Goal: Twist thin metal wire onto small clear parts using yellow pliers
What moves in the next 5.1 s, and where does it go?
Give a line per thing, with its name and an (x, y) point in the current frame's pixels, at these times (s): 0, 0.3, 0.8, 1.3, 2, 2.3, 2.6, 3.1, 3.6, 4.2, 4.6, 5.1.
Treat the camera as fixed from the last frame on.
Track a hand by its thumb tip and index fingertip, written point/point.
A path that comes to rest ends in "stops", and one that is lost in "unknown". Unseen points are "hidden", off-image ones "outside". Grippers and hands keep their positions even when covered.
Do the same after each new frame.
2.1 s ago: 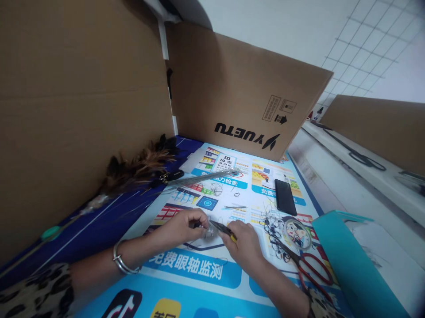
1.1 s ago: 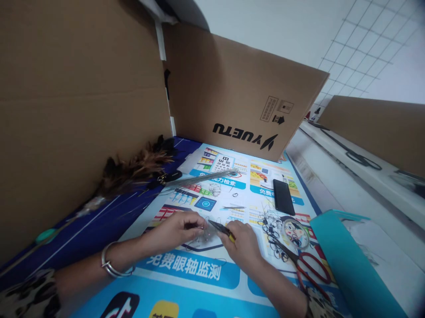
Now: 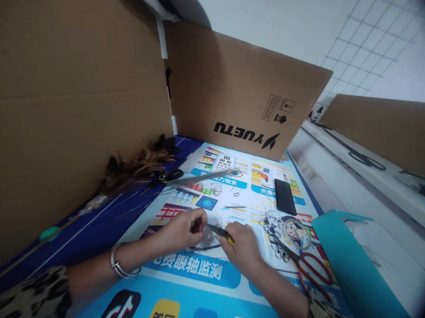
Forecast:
thin wire with small clear parts: (207, 234) (208, 234) (210, 233) (211, 233) (212, 233) (211, 232) (209, 232) (209, 232) (209, 228) (210, 229) (212, 228) (213, 227)
left hand: (201, 233)/(203, 228) (204, 232)/(206, 225) (205, 233)/(210, 224) (208, 230)/(208, 227) (206, 232)/(205, 230) (205, 231)/(202, 227) (203, 229)/(201, 227) (203, 228)/(202, 228) (205, 222)/(202, 220) (204, 224)/(203, 222) (210, 227)/(205, 223) (212, 221)/(208, 222)
right hand: (220, 236)/(226, 237) (220, 236)/(226, 237) (220, 236)/(226, 237) (221, 236)/(226, 236) (222, 237)/(227, 236) (222, 236)/(228, 235) (223, 237)/(230, 234) (227, 235)/(232, 233) (225, 236)/(231, 234) (227, 236)/(232, 233) (228, 234)/(233, 232) (229, 232)/(234, 229)

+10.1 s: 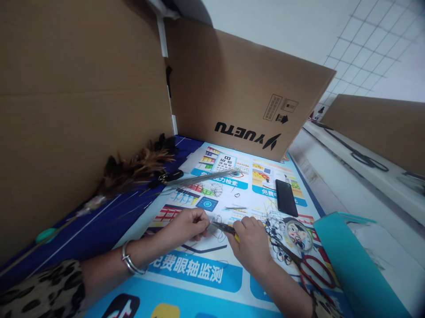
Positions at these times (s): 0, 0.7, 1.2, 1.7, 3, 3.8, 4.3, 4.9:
thin wire with small clear parts: (212, 228) (212, 228) (212, 228) (213, 228) (213, 230) (217, 237) (215, 240) (215, 234)
left hand: (211, 221)/(207, 226) (210, 224)/(207, 228) (208, 224)/(207, 228) (208, 224)/(207, 229) (212, 221)/(210, 229) (217, 234)/(212, 240) (216, 232)/(211, 239) (214, 225)/(211, 233)
right hand: (229, 233)/(236, 231) (229, 234)/(235, 232) (229, 234)/(235, 232) (229, 234)/(235, 232) (230, 233)/(237, 233) (222, 233)/(219, 232) (221, 234)/(222, 239) (223, 231)/(225, 237)

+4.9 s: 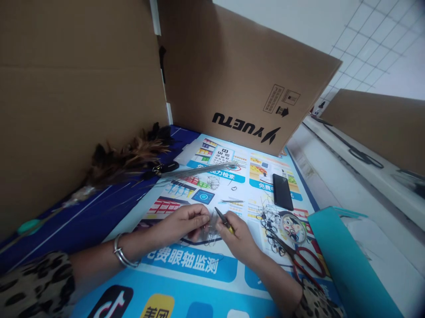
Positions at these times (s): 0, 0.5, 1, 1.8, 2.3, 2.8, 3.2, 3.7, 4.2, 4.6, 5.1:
yellow-handled pliers: (226, 222) (224, 225) (225, 225) (227, 223) (225, 216) (225, 213) (227, 213) (227, 213) (227, 214) (231, 213) (227, 219)
thin wire with small clear parts: (211, 227) (209, 229) (212, 228) (212, 226) (212, 227) (212, 225) (212, 224) (211, 226) (212, 226) (211, 223) (209, 217)
left hand: (210, 218)/(208, 226) (210, 220)/(207, 227) (211, 224)/(211, 228) (211, 219)/(208, 226) (212, 223)/(207, 230) (211, 227)/(204, 231) (211, 226)/(206, 228) (211, 223)/(212, 227) (212, 222)/(210, 227) (210, 219)/(208, 223) (206, 211)/(204, 217)
right hand: (219, 224)/(221, 229) (214, 232)/(216, 230) (218, 228)/(219, 229) (219, 227)/(219, 226) (216, 222)/(217, 221) (215, 218)/(217, 219) (217, 217)/(217, 219) (217, 218)/(217, 218) (217, 218)/(217, 218) (225, 217)/(223, 218) (227, 222)/(229, 219)

